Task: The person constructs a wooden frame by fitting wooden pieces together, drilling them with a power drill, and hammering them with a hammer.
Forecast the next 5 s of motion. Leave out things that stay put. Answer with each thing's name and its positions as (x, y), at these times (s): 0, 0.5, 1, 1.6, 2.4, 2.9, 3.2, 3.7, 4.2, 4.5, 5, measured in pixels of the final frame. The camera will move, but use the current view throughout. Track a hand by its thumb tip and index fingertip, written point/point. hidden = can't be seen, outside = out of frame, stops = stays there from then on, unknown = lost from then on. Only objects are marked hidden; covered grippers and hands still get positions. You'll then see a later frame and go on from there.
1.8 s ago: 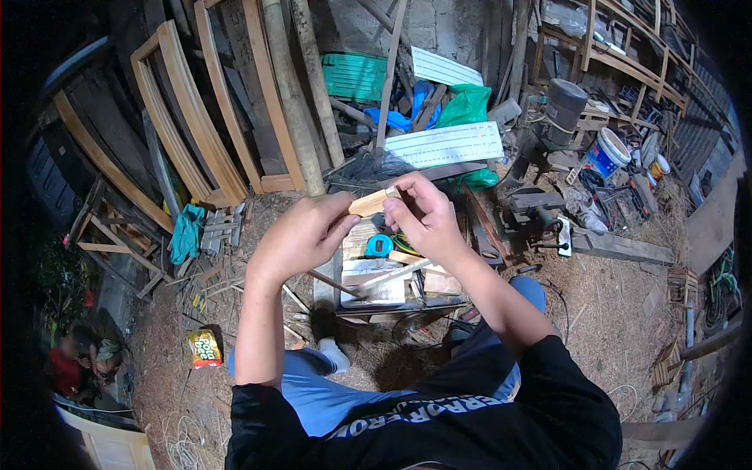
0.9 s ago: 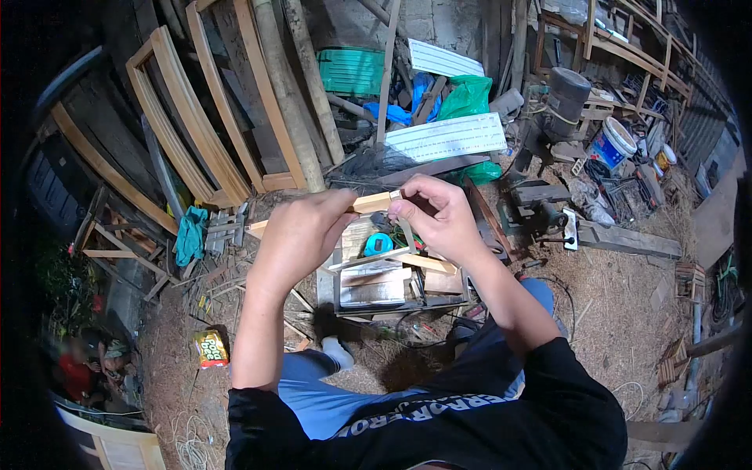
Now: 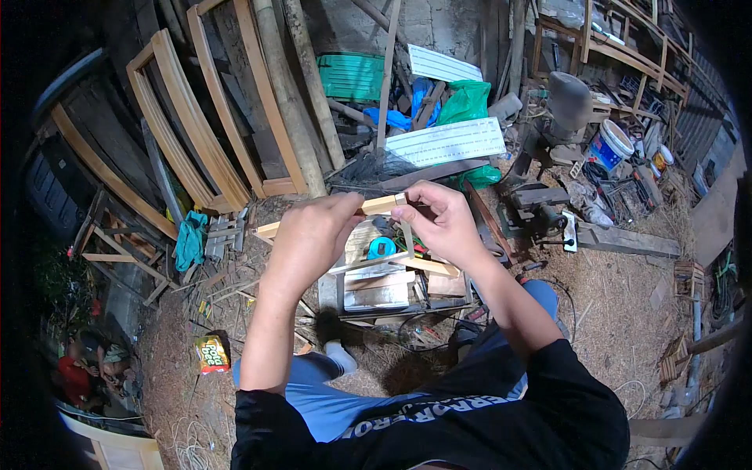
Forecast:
small wooden frame: (364, 233) (354, 240) (324, 254) (317, 268) (327, 273) (319, 271) (320, 265) (330, 261) (331, 273) (332, 273) (321, 280)
left hand: (356, 221)/(350, 213) (349, 227)/(344, 217) (255, 237)/(246, 215) (245, 240)/(249, 240) (253, 238)/(259, 236) (247, 253)/(244, 244) (247, 263)/(241, 250) (249, 249)/(246, 240) (330, 261)/(325, 240) (329, 278)/(317, 263) (321, 282)/(307, 271)
right hand: (398, 211)/(400, 208) (388, 214)/(390, 209) (395, 199)/(394, 200) (385, 213)/(384, 207) (386, 220)/(385, 211) (383, 225)/(380, 214) (390, 224)/(389, 215) (390, 229)/(386, 224) (372, 249)/(377, 243) (366, 268)/(375, 260) (352, 280)/(360, 269)

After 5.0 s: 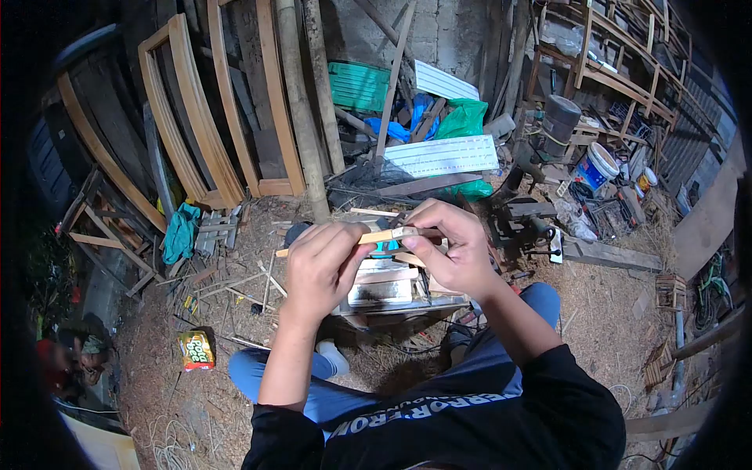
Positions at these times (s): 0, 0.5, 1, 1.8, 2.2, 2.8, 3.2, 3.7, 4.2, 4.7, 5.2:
small wooden frame: (374, 242) (377, 265) (367, 246) (482, 207) (538, 219) (540, 222) (516, 204) (424, 227) (395, 253) (405, 256) (390, 254)
red corded power drill: hidden hidden hidden (516, 303) (516, 303) (517, 293) (546, 270) (592, 225) (477, 184) (409, 189) (358, 192)
left hand: (371, 245)/(360, 234) (353, 239)/(350, 231) (338, 244)/(336, 239) (424, 210)/(435, 205) (505, 222)/(510, 220) (506, 217)/(509, 219) (467, 201)/(476, 203) (354, 225)/(370, 221) (325, 256)/(340, 264) (335, 259)/(352, 261) (340, 255)/(346, 249)
right hand: (404, 241)/(412, 232) (363, 221)/(365, 213) (341, 233)/(341, 225) (553, 225)/(554, 218) (535, 301)/(534, 310) (509, 301)/(516, 298) (543, 281)/(548, 273) (597, 261)/(602, 233) (501, 201)/(497, 179) (438, 194)/(439, 179) (386, 191)/(385, 177)

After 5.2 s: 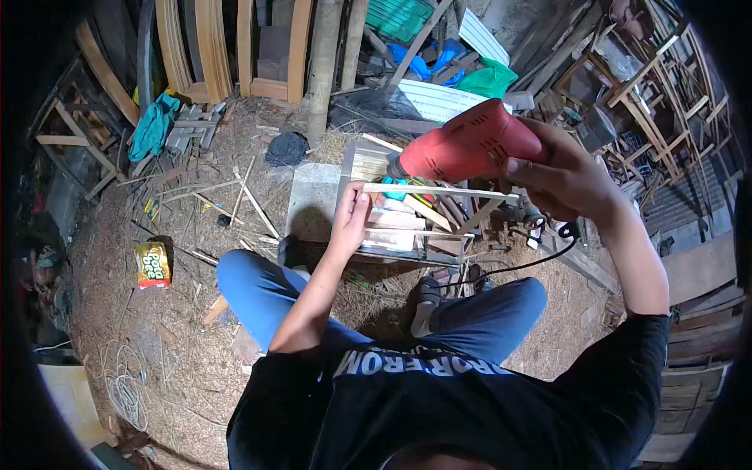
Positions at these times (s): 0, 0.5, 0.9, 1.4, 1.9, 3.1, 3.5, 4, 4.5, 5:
red corded power drill: (466, 146) (445, 137) (446, 132) (443, 128) (434, 129) (428, 121) (420, 116) stops
left hand: (368, 193)/(373, 186) (373, 199)/(375, 192) (373, 199)/(375, 191) (373, 201)/(379, 194) stops
right hand: (510, 164)/(496, 141) (482, 155)/(474, 135) (484, 149)/(478, 134) (480, 144)/(471, 130) (469, 141)/(459, 126) (458, 132)/(458, 117) (447, 129)/(449, 114) (442, 138)/(439, 113) (443, 140)/(438, 113) (445, 135)/(443, 116)

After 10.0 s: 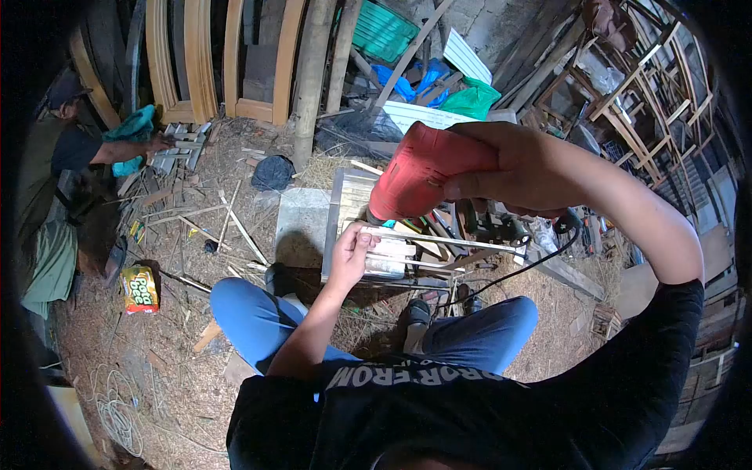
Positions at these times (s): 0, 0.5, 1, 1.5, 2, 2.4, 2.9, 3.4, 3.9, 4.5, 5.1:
right hand: (450, 193)/(454, 167) (453, 195)/(458, 173) (450, 192)/(454, 165) (447, 192)/(449, 165) (449, 193)/(450, 170) (446, 195)/(450, 172) (437, 202)/(437, 167) (436, 207)/(436, 171) (438, 205)/(435, 166) stops

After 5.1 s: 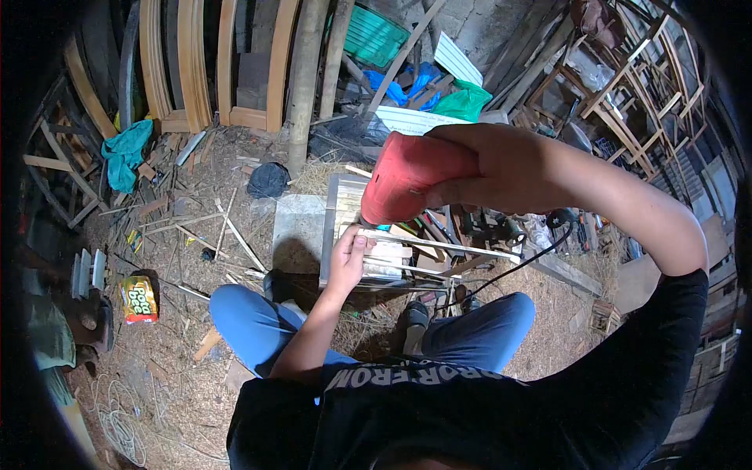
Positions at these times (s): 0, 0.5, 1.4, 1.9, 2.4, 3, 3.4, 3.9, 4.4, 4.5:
right hand: (431, 206)/(425, 161) (426, 208)/(423, 162) (417, 207)/(419, 163) (423, 206)/(425, 161) (424, 210)/(432, 164) (425, 199)/(430, 162) (420, 204)/(423, 162) (414, 209)/(408, 161) stops

